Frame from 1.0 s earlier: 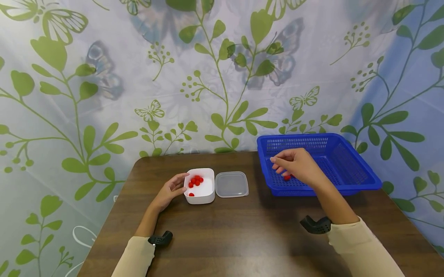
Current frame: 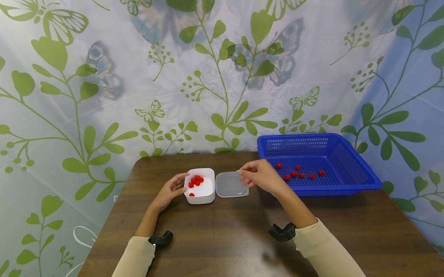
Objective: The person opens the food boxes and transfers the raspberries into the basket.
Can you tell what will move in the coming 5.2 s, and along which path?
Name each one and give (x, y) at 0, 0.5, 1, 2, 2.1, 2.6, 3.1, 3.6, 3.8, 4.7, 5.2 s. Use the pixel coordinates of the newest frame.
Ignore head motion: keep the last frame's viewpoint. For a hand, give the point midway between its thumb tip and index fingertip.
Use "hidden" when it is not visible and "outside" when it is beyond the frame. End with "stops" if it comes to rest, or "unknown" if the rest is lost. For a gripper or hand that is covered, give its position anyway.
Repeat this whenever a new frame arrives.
right hand: (241, 174) (227, 180) (215, 182) (203, 183) (202, 183) (199, 186) (198, 188) (195, 192) stops

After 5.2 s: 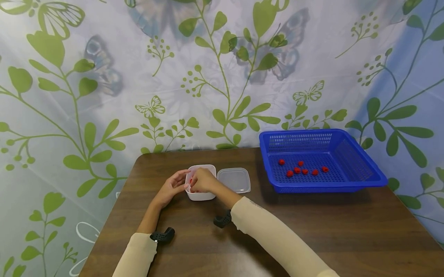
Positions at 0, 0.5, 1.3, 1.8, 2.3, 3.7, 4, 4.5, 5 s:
red raspberry: hidden (195, 186) (207, 176) (214, 173) (222, 170) (250, 154) (256, 153) (266, 150) (272, 148)
right hand: (194, 190) (197, 186) (209, 175) (216, 173) (224, 169) (255, 153) (261, 151) (270, 149) (277, 147)

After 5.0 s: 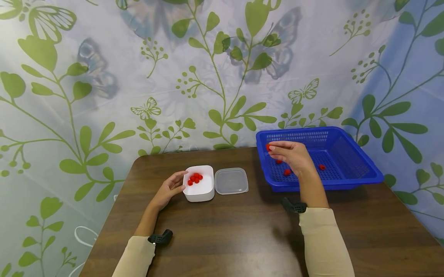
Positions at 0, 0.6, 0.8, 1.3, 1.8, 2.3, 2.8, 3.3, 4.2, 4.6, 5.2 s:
red raspberry: (268, 148) (278, 150) (280, 151) (281, 156) (281, 160) (280, 162) (280, 164) (281, 163) (281, 161) (285, 161) (285, 166)
right hand: (273, 146) (283, 148) (285, 149) (287, 153) (285, 158) (284, 162) (285, 163) (284, 162) (286, 159) (288, 159) (291, 158)

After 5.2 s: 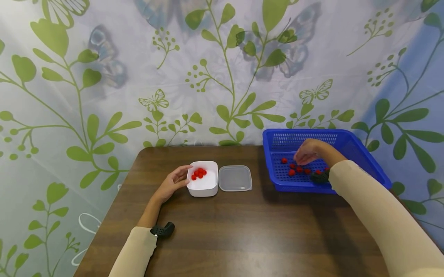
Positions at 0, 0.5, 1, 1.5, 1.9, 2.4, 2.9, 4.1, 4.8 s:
right hand: (298, 159) (294, 153) (294, 148) (291, 143) (286, 143) (270, 148) (251, 155) (223, 164) (212, 166)

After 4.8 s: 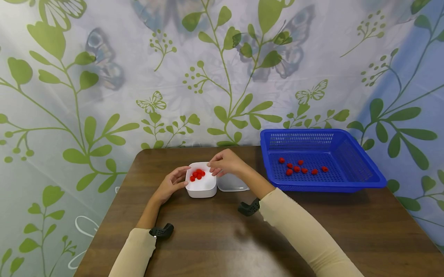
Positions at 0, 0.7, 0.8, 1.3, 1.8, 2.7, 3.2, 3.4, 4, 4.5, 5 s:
right hand: (211, 166) (202, 170) (201, 170) (200, 173) (201, 171) (203, 173) (204, 171) (204, 170) (202, 175) stops

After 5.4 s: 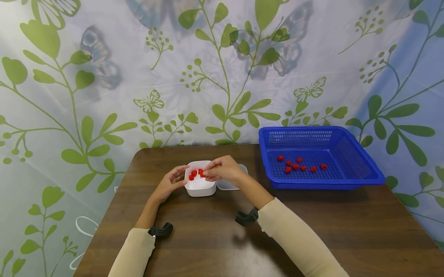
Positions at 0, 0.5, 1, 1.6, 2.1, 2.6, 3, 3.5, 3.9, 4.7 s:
red raspberry: (203, 175) (208, 174) (217, 171) (229, 165) (240, 159) (250, 155) (257, 152) (266, 150) (271, 149) (280, 152)
right hand: (206, 173) (213, 173) (221, 171) (234, 164) (245, 159) (255, 155) (263, 152) (272, 149) (277, 148) (286, 151)

